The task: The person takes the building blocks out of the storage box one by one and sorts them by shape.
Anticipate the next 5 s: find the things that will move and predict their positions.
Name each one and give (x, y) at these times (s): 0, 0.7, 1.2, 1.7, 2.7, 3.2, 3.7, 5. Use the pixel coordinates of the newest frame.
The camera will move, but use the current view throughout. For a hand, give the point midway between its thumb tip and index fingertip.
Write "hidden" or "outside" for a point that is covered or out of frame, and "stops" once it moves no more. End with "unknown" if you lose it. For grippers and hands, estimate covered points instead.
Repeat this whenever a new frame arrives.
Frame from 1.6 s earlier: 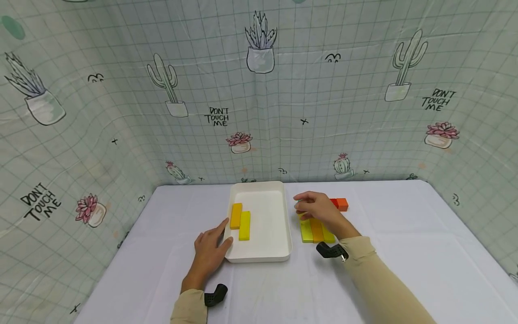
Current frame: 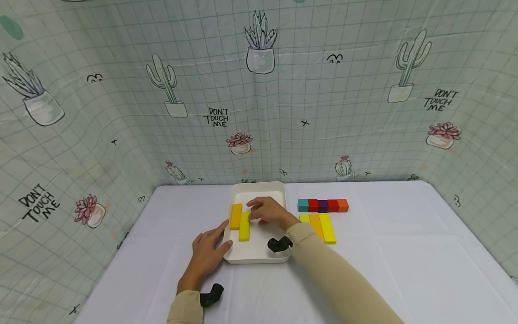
yellow rectangular block: (244, 227) (244, 226) (245, 226) (246, 225) (247, 222) (249, 220) (250, 219) (263, 207)
right hand: (250, 211) (247, 216) (248, 218) (249, 217) (251, 213) (251, 210) (252, 208) (267, 196)

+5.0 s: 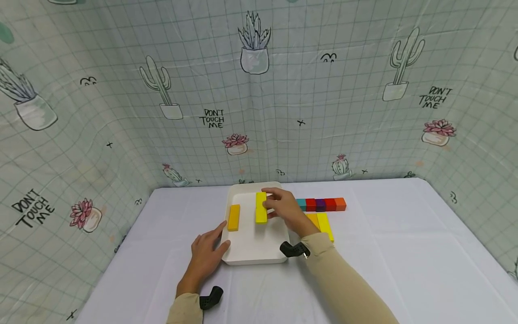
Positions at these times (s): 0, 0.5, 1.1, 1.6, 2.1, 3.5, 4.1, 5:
yellow rectangular block: (261, 207) (269, 210) (278, 211) (288, 213) (299, 215) (323, 225) (336, 229) (334, 231)
right hand: (264, 196) (272, 197) (280, 199) (290, 201) (302, 203) (326, 209) (337, 213) (337, 219)

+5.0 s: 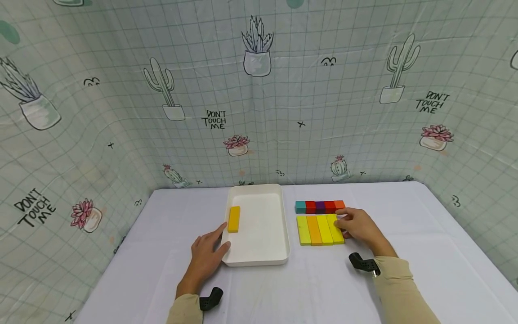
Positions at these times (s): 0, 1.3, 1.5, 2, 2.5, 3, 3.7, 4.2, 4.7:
right hand: (336, 218) (288, 202) (278, 199) (263, 199) (250, 205) (240, 209) (237, 211) (237, 211) (244, 206)

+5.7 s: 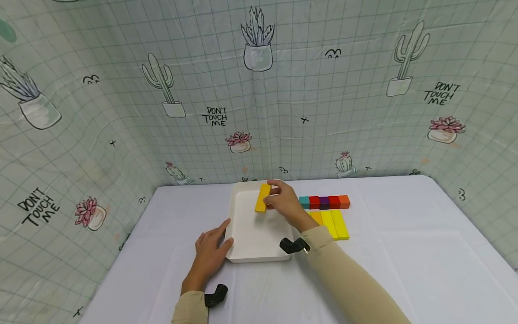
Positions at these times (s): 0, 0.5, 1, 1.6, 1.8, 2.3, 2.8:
orange-yellow rectangular block: (263, 198) (278, 201) (297, 206) (333, 209) (341, 215) (350, 224) hidden
right hand: (266, 190) (283, 192) (301, 196) (335, 198) (342, 203) (352, 209) unknown

